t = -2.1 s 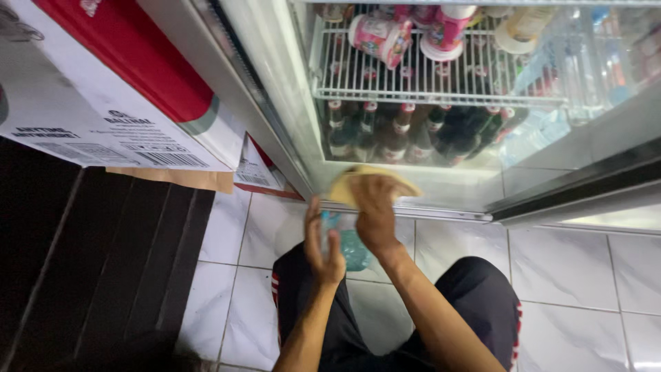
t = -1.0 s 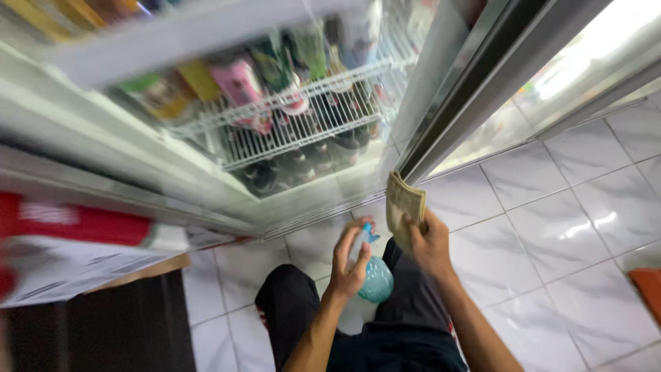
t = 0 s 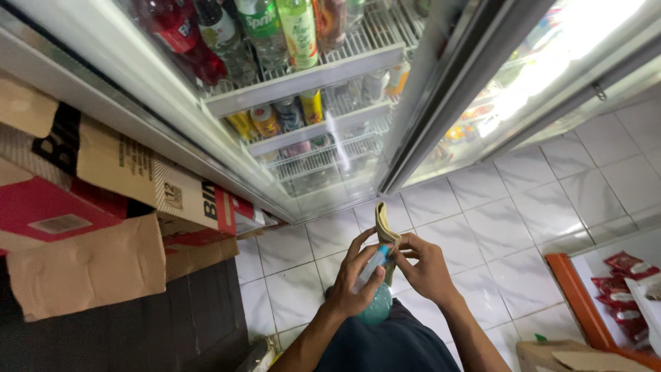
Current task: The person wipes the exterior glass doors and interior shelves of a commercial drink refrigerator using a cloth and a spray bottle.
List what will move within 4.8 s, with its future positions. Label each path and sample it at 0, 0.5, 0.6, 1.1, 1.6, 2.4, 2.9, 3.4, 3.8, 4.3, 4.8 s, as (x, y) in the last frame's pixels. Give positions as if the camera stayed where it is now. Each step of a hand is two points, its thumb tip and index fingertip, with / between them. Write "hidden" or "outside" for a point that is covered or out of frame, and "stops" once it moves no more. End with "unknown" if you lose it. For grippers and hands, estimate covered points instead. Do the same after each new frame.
folded yellow cloth: (387, 234) (436, 226) (459, 220) (603, 188) (659, 157) outside outside outside outside outside outside
teal spray bottle: (375, 291) (428, 277) (456, 270) (589, 234) (660, 177) outside outside outside outside outside outside
left hand: (383, 266)/(387, 246) (445, 271)/(451, 238) (471, 265)/(472, 230) (607, 206)/(598, 191) outside outside outside outside outside outside outside
right hand: (393, 252)/(390, 243) (435, 253)/(439, 245) (456, 248)/(459, 238) (603, 205)/(599, 197) outside outside outside outside outside outside outside

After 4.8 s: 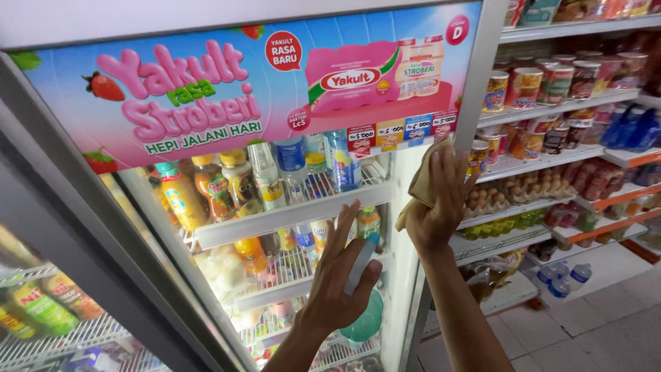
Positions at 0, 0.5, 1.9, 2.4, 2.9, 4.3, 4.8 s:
folded yellow cloth: (427, 181) (309, 185) (178, 215) (200, 200) (240, 184) (375, 210) (198, 241)
teal spray bottle: (364, 300) (278, 314) (160, 356) (199, 339) (192, 341) (297, 325) (174, 365)
left hand: (378, 262)/(373, 250) (278, 280)/(285, 263) (146, 316)/(169, 300) (186, 311)/(208, 292) (168, 317)/(202, 290) (294, 293)/(309, 279) (139, 358)/(174, 326)
right hand: (427, 183)/(436, 154) (311, 199)/(296, 166) (180, 224)/(146, 204) (204, 213)/(168, 190) (239, 200)/(224, 159) (372, 221)/(372, 188) (192, 254)/(155, 234)

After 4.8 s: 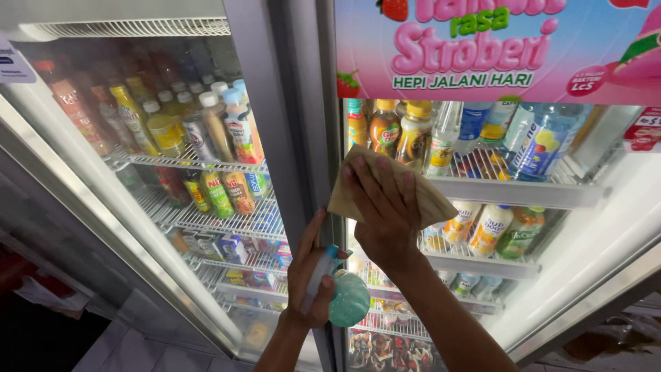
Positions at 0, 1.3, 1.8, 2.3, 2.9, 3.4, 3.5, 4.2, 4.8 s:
folded yellow cloth: (382, 189) (453, 207) (656, 236) outside (490, 220) (375, 228) (392, 237) (400, 227) (440, 229)
teal spray bottle: (343, 291) (357, 301) (484, 313) (541, 322) (424, 293) (331, 294) (330, 293) (327, 299) (382, 316)
left hand: (326, 276)/(341, 257) (365, 273)/(379, 265) (496, 287)/(498, 276) (569, 282)/(557, 290) (416, 276)/(423, 259) (317, 274)/(335, 259) (319, 270)/(333, 257) (328, 274)/(339, 264) (395, 294)/(397, 278)
right hand: (371, 199)/(350, 171) (427, 225)/(435, 189) (636, 248)/outside outside (475, 228)/(485, 198) (367, 233)/(347, 213) (381, 236)/(368, 219) (384, 223)/(375, 204) (424, 229)/(419, 211)

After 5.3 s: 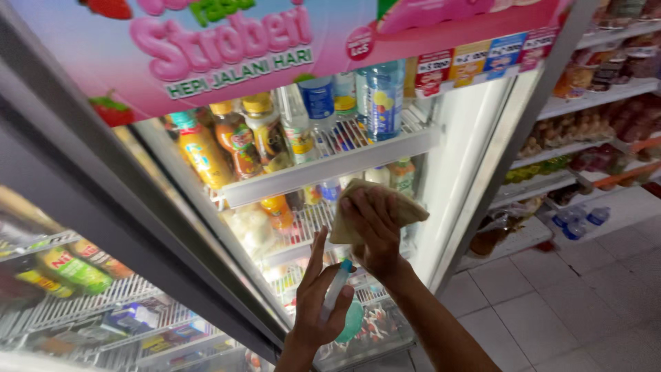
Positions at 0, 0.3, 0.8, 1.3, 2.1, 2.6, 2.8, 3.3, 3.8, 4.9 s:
folded yellow cloth: (370, 211) (450, 174) (459, 179) (388, 210) (296, 244) (285, 267) (296, 244) (303, 252) (453, 202) (452, 217)
teal spray bottle: (346, 308) (388, 300) (414, 290) (357, 304) (260, 347) (264, 343) (270, 343) (319, 326) (396, 305) (403, 291)
left hand: (349, 282)/(348, 265) (396, 275)/(391, 257) (420, 266)/(414, 252) (350, 287)/(352, 271) (243, 326)/(254, 309) (243, 326)/(253, 308) (246, 327)/(260, 307) (307, 314)/(312, 295) (394, 284)/(394, 274) (397, 270)/(398, 261)
right hand: (358, 219)/(351, 199) (443, 181)/(451, 160) (448, 180)/(459, 163) (377, 217)/(378, 195) (283, 252)/(275, 237) (276, 270)/(258, 263) (283, 254)/(276, 232) (294, 263)/(276, 249) (450, 207)/(460, 184) (434, 226)/(453, 202)

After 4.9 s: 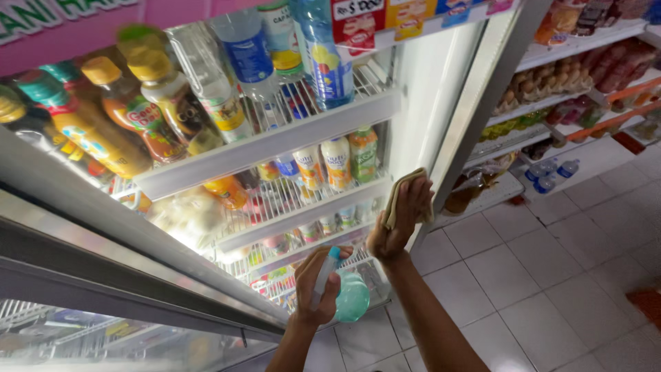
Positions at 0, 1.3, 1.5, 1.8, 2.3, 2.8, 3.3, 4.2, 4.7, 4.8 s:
folded yellow cloth: (406, 199) (202, 265) (231, 277) (232, 258) (298, 246) (420, 211) (424, 204) (253, 280) (218, 273) (222, 282)
teal spray bottle: (346, 290) (193, 368) (195, 364) (201, 364) (257, 335) (334, 310) (356, 297) (214, 366) outside outside
left hand: (338, 268)/(344, 253) outside/(166, 325) outside/(183, 327) (161, 364)/(188, 329) (239, 331)/(256, 302) (328, 297)/(334, 276) (351, 285)/(355, 267) (189, 358)/(207, 331) outside/(191, 342) (168, 368)/(188, 336)
right hand: (386, 209)/(406, 182) (199, 275)/(168, 263) (222, 287)/(192, 285) (220, 270)/(195, 258) (284, 251)/(273, 243) (409, 213)/(431, 195) (414, 209)/(434, 189) (244, 290)/(217, 288) (209, 283)/(186, 274) (211, 297)/(188, 291)

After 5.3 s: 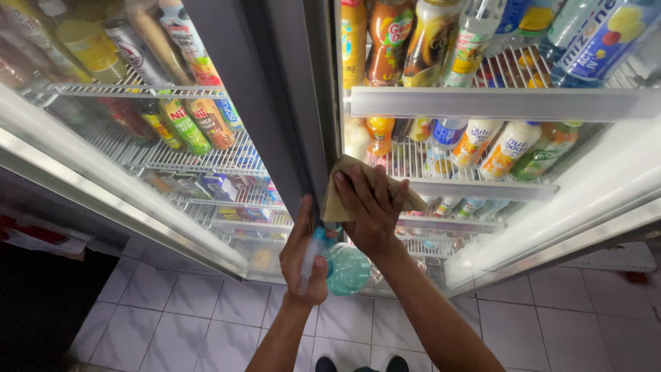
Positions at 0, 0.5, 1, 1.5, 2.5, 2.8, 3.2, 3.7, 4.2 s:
folded yellow cloth: (364, 190) (509, 199) (616, 233) (464, 212) (385, 211) (386, 221) (461, 232) (590, 245) (623, 290)
teal spray bottle: (339, 263) (459, 263) (515, 283) (414, 278) (334, 289) (353, 282) (426, 280) (502, 285) (509, 290)
left hand: (320, 255)/(331, 231) (467, 253)/(463, 232) (531, 269)/(522, 250) (409, 267)/(406, 250) (330, 262)/(343, 252) (347, 265)/(353, 250) (434, 270)/(426, 252) (512, 262)/(510, 253) (534, 270)/(522, 269)
right hand: (340, 194)/(339, 174) (485, 202)/(510, 181) (596, 230)/(644, 222) (439, 228)/(461, 196) (368, 218)/(364, 200) (371, 224)/(351, 213) (449, 242)/(433, 228) (568, 248)/(580, 234) (622, 289)/(634, 273)

